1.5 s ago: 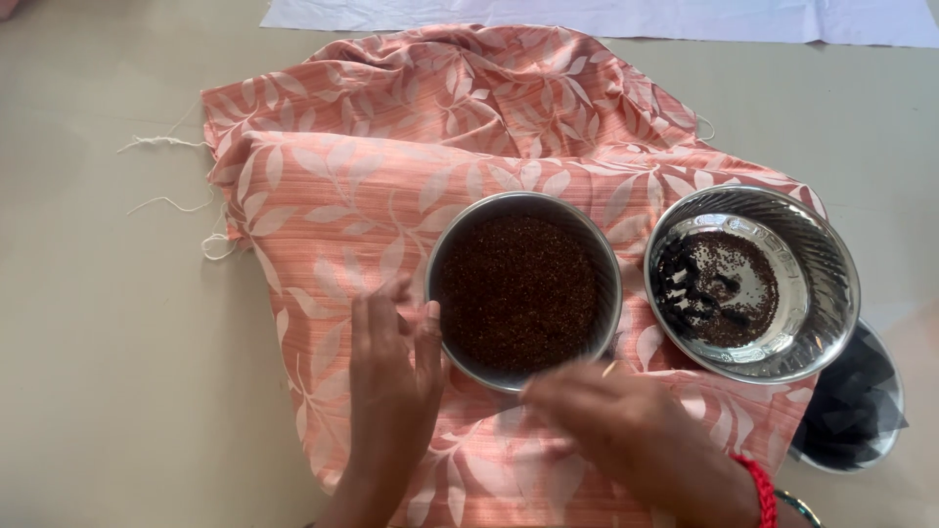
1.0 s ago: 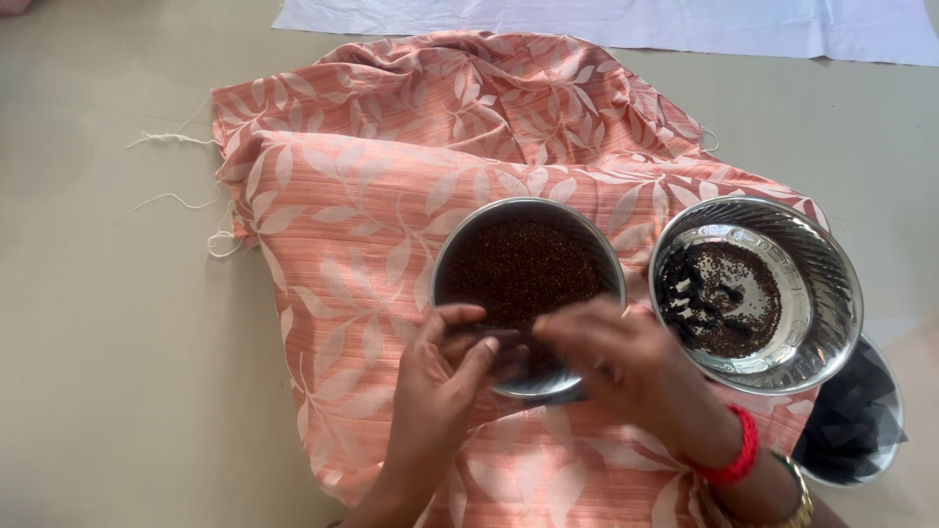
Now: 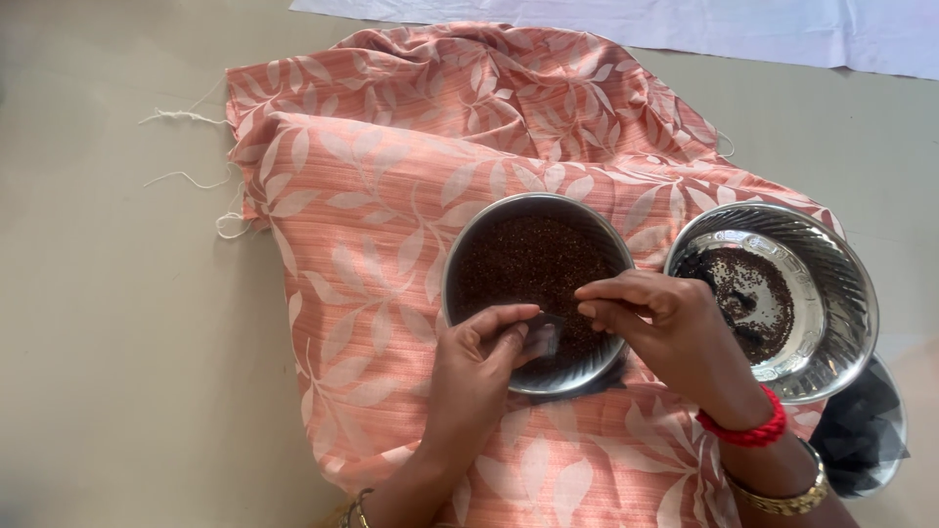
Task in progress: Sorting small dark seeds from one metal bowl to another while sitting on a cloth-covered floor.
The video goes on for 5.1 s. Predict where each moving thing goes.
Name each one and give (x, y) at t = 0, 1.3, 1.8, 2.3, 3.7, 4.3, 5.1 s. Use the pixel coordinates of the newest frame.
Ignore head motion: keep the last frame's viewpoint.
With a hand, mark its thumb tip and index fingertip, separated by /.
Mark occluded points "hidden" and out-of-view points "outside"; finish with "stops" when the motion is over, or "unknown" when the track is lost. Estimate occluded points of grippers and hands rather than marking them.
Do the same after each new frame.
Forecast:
right hand: (587, 313)/(579, 297) (577, 336)/(565, 317) (559, 364)/(550, 333) (569, 354)/(557, 340) (568, 333)/(569, 323) (569, 340)/(562, 323) (568, 352)/(558, 333)

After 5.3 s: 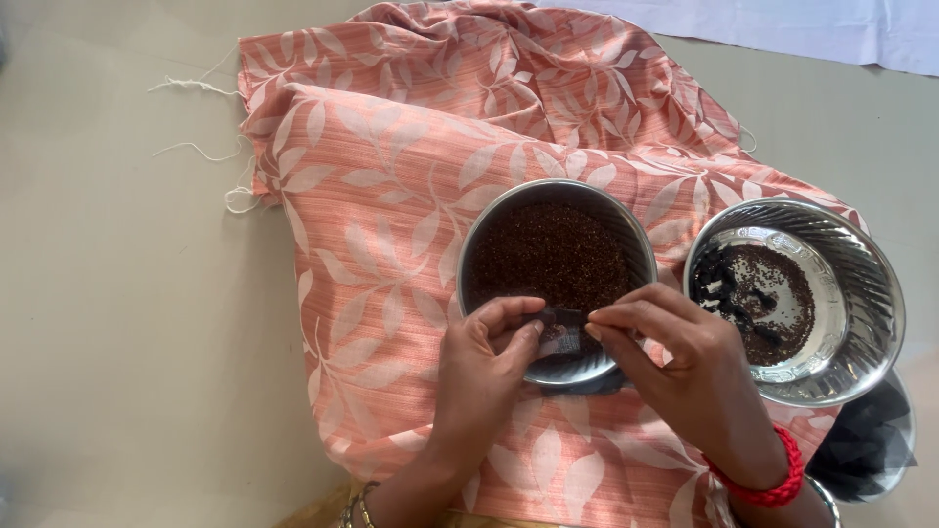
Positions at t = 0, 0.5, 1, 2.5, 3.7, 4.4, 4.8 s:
small black mesh square: (560, 331) (562, 330) (576, 335) (591, 352) (581, 368) (597, 359) (589, 378)
left hand: (537, 325)/(545, 304) (546, 329)/(553, 309) (567, 353)/(570, 322) (574, 351)/(579, 336) (569, 355)/(574, 355) (585, 364)/(582, 351) (582, 368)/(577, 359)
right hand: (597, 340)/(591, 318) (585, 350)/(576, 335) (600, 342)/(596, 333) (601, 357)/(591, 345) (598, 380)/(588, 354) (609, 353)/(606, 334) (596, 389)/(592, 358)

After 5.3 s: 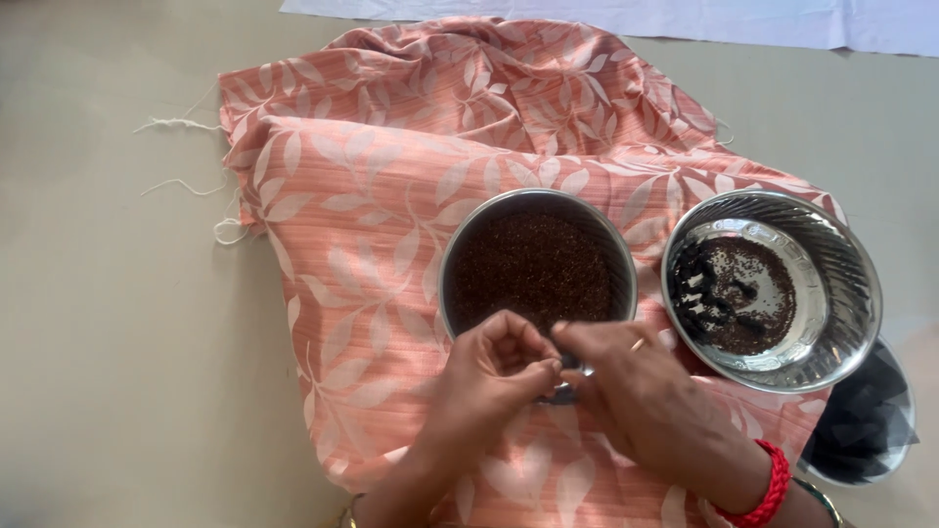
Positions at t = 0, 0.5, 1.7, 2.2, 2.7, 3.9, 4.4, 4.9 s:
small black mesh square: (568, 367) (583, 372) (580, 380) (587, 371) (610, 352) hidden hidden hidden
small black mesh square: hidden hidden hidden hidden hidden (528, 329) (545, 329) (652, 346)
left hand: (558, 364)/(546, 352) (572, 392)/(565, 392) (559, 460)/(570, 436) (565, 361)/(582, 354) (589, 393)/(601, 355) (504, 314)/(525, 309) (516, 316)/(535, 313) (504, 312)/(521, 309)
right hand: (576, 377)/(568, 327) (575, 376)/(568, 341) (595, 378)/(573, 355) (602, 379)/(614, 338) (634, 358)/(629, 320) (574, 328)/(559, 303) (568, 328)/(563, 308) (672, 338)/(663, 326)

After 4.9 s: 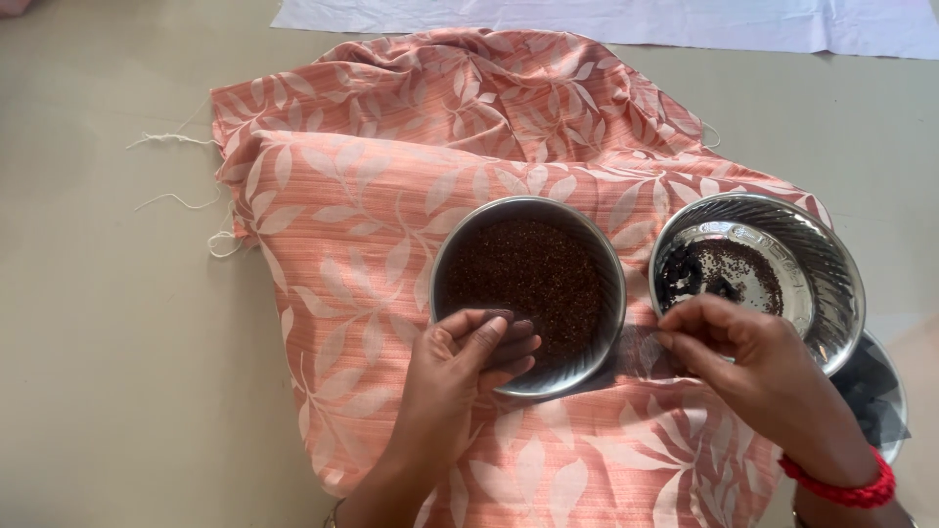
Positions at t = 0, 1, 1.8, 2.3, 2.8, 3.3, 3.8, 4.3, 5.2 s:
small black mesh square: (505, 340) (500, 333) (515, 336) (523, 339) (536, 339) (536, 341) (538, 336) (539, 338) (546, 339)
small black mesh square: (646, 352) (613, 370) hidden hidden hidden hidden hidden hidden hidden
left hand: (498, 321)/(515, 317) (491, 313)/(500, 313) (497, 319)/(514, 305) (522, 327)/(540, 318) (527, 333)/(549, 326) (527, 331)/(548, 327) (523, 330)/(546, 323) (532, 334)/(548, 328) (531, 340)/(555, 337)
right hand: (666, 343)/(656, 332) (629, 356)/(619, 339) (574, 323)/(562, 309) (551, 349)/(541, 331) (560, 341)/(548, 324) (565, 343)/(555, 325) (587, 368)/(571, 332) (568, 357)/(554, 336) (578, 347)/(570, 335)

